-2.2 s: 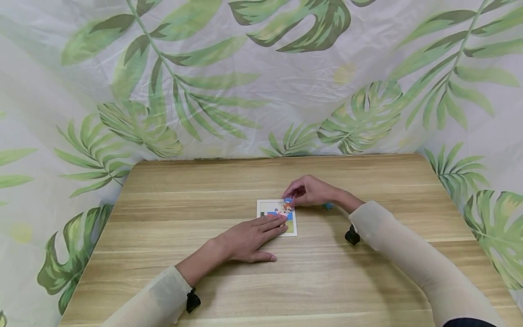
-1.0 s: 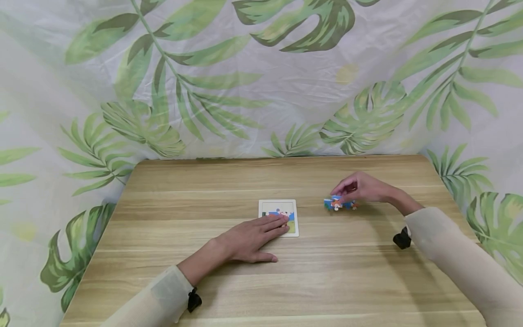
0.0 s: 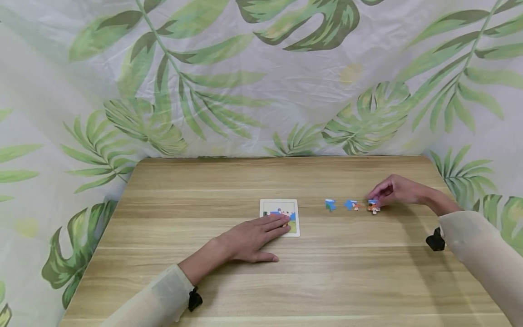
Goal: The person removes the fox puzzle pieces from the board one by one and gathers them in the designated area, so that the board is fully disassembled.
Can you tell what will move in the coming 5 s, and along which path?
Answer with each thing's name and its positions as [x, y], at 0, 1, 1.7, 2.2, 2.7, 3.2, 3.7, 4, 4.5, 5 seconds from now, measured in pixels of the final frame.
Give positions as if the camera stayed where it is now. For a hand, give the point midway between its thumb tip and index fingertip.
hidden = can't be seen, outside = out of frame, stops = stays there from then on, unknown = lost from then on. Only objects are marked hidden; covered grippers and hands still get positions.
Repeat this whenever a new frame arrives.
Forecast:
right hand: [360, 202] [360, 202] [334, 196] [310, 197] [290, 201] [273, 204] [263, 207] [261, 210] stops

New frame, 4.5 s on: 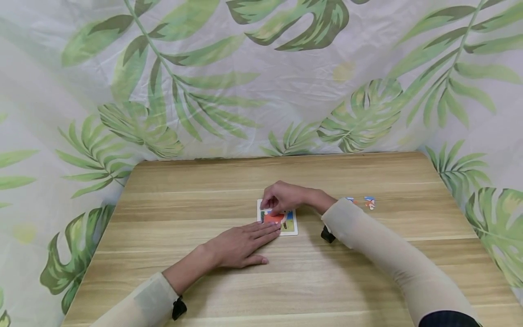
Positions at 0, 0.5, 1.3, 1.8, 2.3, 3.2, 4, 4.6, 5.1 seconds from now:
orange puzzle piece with dark green stripe: [266, 216] [266, 216] [267, 216] [267, 217] [269, 215] [275, 210] [308, 212] [328, 220] [333, 222]
right hand: [257, 211] [256, 212] [258, 212] [258, 212] [258, 210] [264, 204] [296, 207] [315, 214] [321, 217]

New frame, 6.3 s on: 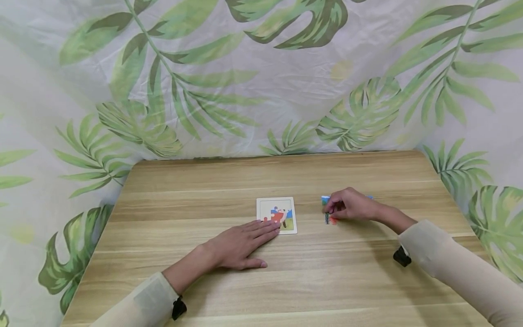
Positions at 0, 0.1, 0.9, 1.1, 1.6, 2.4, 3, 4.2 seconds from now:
right hand: [317, 215] [317, 214] [291, 210] [284, 208] [275, 207] [269, 212] stops

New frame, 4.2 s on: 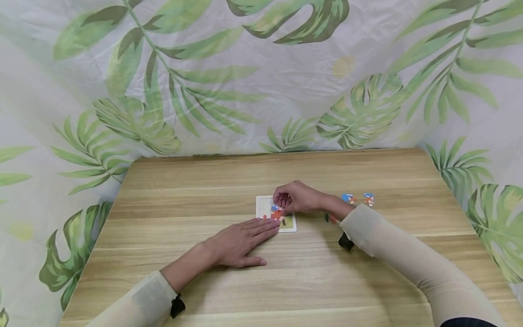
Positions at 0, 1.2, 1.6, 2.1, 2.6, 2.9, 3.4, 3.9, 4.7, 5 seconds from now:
orange and blue puzzle piece with fox body: [276, 212] [280, 206] [293, 203] [313, 203] [334, 206] [343, 210] [351, 215] stops
right hand: [269, 209] [273, 200] [285, 197] [304, 196] [324, 199] [333, 203] [341, 208] stops

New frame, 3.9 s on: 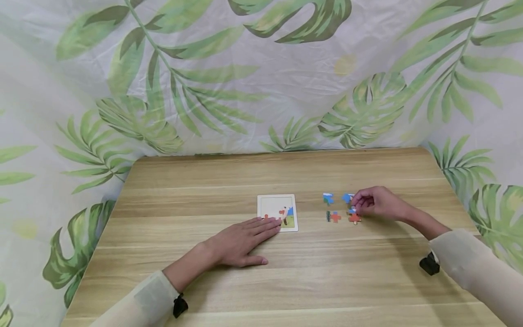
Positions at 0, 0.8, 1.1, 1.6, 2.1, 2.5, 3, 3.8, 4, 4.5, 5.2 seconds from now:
right hand: [343, 209] [344, 210] [342, 209] [326, 203] [302, 201] [288, 204] [278, 208] stops

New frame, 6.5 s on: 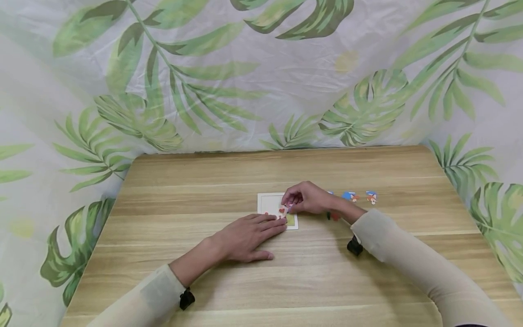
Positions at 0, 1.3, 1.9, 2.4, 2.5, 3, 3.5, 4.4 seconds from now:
cream and blue puzzle piece with orange tab: [286, 210] [290, 207] [313, 206] [338, 209] [343, 210] [364, 214] [375, 215] [375, 215]
right hand: [276, 208] [281, 205] [302, 204] [327, 207] [332, 208] [352, 212] [363, 213] [363, 214]

